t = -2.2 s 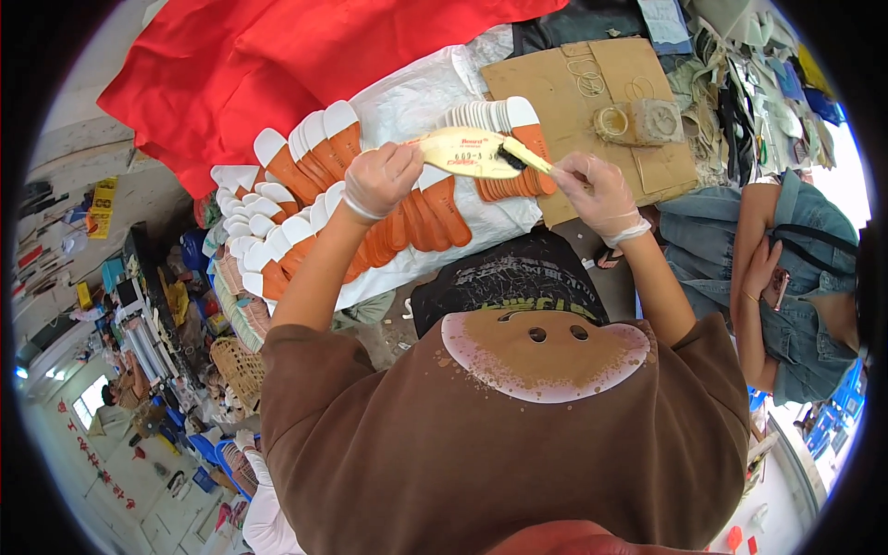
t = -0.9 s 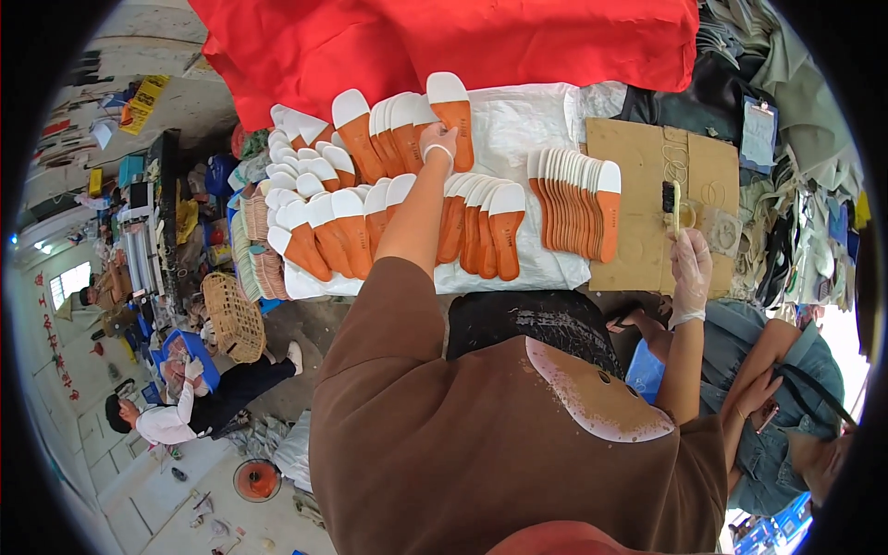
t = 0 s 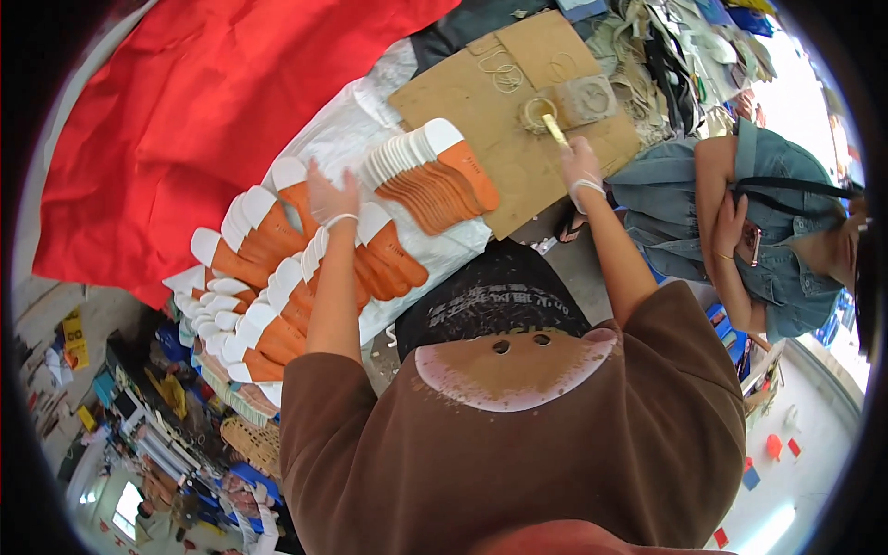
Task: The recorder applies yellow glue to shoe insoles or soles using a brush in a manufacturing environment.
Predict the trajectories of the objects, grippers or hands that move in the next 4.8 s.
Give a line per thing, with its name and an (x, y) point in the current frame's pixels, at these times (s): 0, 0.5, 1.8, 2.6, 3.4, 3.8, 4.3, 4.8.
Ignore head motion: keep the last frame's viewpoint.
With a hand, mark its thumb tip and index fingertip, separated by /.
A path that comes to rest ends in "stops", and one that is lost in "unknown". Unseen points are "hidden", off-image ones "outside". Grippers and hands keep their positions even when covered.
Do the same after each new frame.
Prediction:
glue brush with black bristles: (558, 133) (552, 126) (530, 190) (513, 159) (521, 133) (506, 121) (514, 223) (531, 126)
orange and white insole: (462, 164) (462, 164) (458, 182) (476, 131) (441, 148) (468, 209) (435, 204) (456, 154)
left hand: (352, 170)/(317, 156) (453, 143)/(434, 116) (397, 103)/(411, 100) (469, 197)/(433, 169) (430, 114)/(429, 102) (437, 120)/(453, 116) (388, 120)/(407, 116) (426, 173)/(407, 148)
right hand: (570, 147)/(575, 148) (552, 139)/(556, 144) (551, 188)/(546, 178) (534, 175)/(536, 167) (541, 154)/(534, 160) (521, 144)/(524, 139) (539, 216)/(532, 207) (540, 150)/(544, 152)

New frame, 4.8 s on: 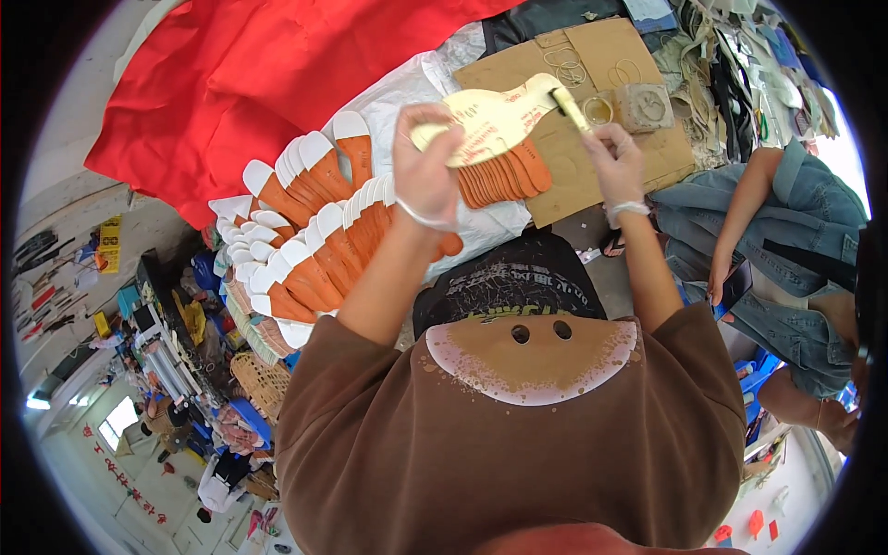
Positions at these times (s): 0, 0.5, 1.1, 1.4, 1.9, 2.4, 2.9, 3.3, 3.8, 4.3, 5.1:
glue brush with black bristles: (574, 115) (559, 114) (563, 39) (566, 38) (554, 86) (554, 130) (555, 99) (573, 73) (499, 141) (531, 191) (550, 172)
orange and white insole: (491, 121) (476, 119) (518, 113) (512, 144) (497, 164) (490, 166) (488, 176) (473, 140) (456, 124) (446, 166) (451, 176)
left hand: (461, 134)/(447, 109) (461, 125)/(447, 118) (497, 131)/(469, 105) (517, 157)/(516, 152) (501, 174)/(505, 170) (490, 176)/(496, 173) (487, 186)/(492, 183) (455, 173)/(451, 168) (415, 144)/(421, 137) (396, 163)/(403, 151) (419, 171)/(420, 161)
right hand: (581, 139)/(585, 142) (558, 152)/(563, 140) (540, 70)/(558, 55) (553, 77)/(568, 63) (573, 100)/(591, 95) (570, 141)/(583, 131) (564, 121)/(581, 116) (585, 99)/(596, 100) (514, 157)/(530, 155) (556, 207)/(568, 211) (572, 178)/(575, 175)

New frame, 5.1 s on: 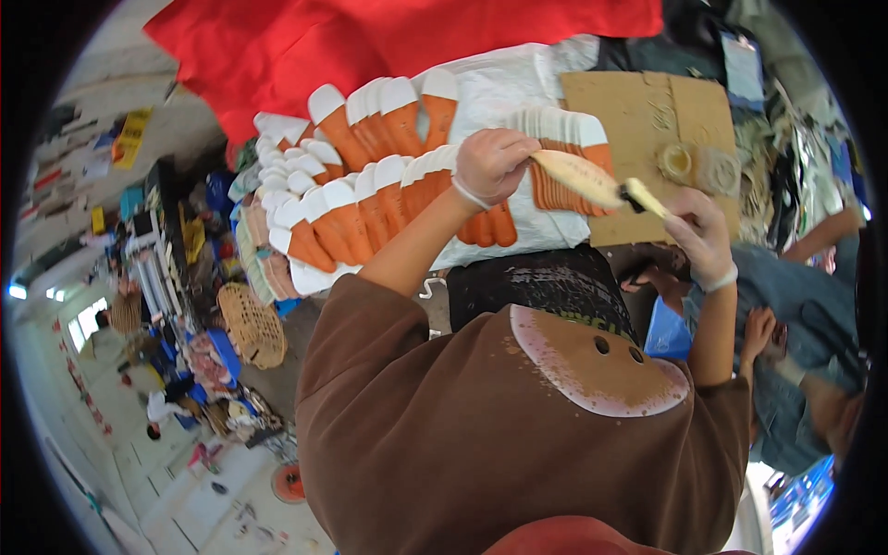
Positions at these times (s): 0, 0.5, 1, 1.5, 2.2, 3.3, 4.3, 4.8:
glue brush with black bristles: (651, 203) (666, 154) (666, 156) (681, 173) (677, 175) (664, 175) (691, 173) (686, 182)
orange and white insole: (566, 172) (405, 94) (415, 99) stops
orange and white insole: (598, 153) (598, 153) (598, 153) (598, 153) (598, 153) (613, 194) (653, 155) (663, 115)
left hand: (524, 155)/(532, 146) (416, 102)/(409, 105) (420, 119)/(396, 117) (562, 132)/(550, 108) (587, 140)/(586, 121) (631, 97)/(627, 110) (616, 185)/(609, 153) (642, 165)/(640, 125)
right hand: (669, 215)/(669, 214) (673, 176)/(665, 180) (671, 176)/(665, 182) (678, 184)/(684, 190) (670, 187)/(667, 193) (678, 193)/(682, 184) (686, 196)/(687, 196) (690, 208)/(672, 207)

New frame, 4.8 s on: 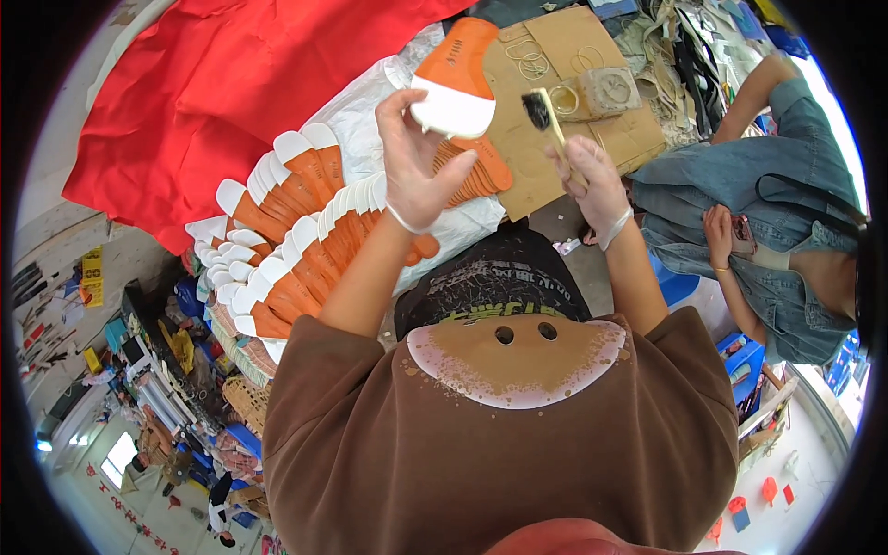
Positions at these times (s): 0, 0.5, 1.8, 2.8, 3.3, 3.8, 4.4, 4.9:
glue brush with black bristles: (552, 122) (535, 102) (552, 99) (540, 30) (500, 107) (541, 86) (516, 121) (468, 145)
orange and white insole: (455, 78) (471, 110) (459, 108) (491, 111) (483, 152) (465, 172) (458, 181) (425, 145)
left hand: (463, 137)/(438, 102) (451, 69)/(457, 63) (438, 127)/(418, 97) (472, 124)/(442, 99) (484, 166)/(484, 161) (467, 181)/(469, 176) (456, 189)/(463, 182) (401, 160)/(400, 162)
right hand: (567, 146)/(550, 153) (554, 122)/(545, 127) (560, 127)/(564, 131) (509, 78)/(530, 71) (521, 112)/(534, 100) (548, 117)/(559, 107) (540, 135)/(552, 127) (486, 161)/(501, 156)

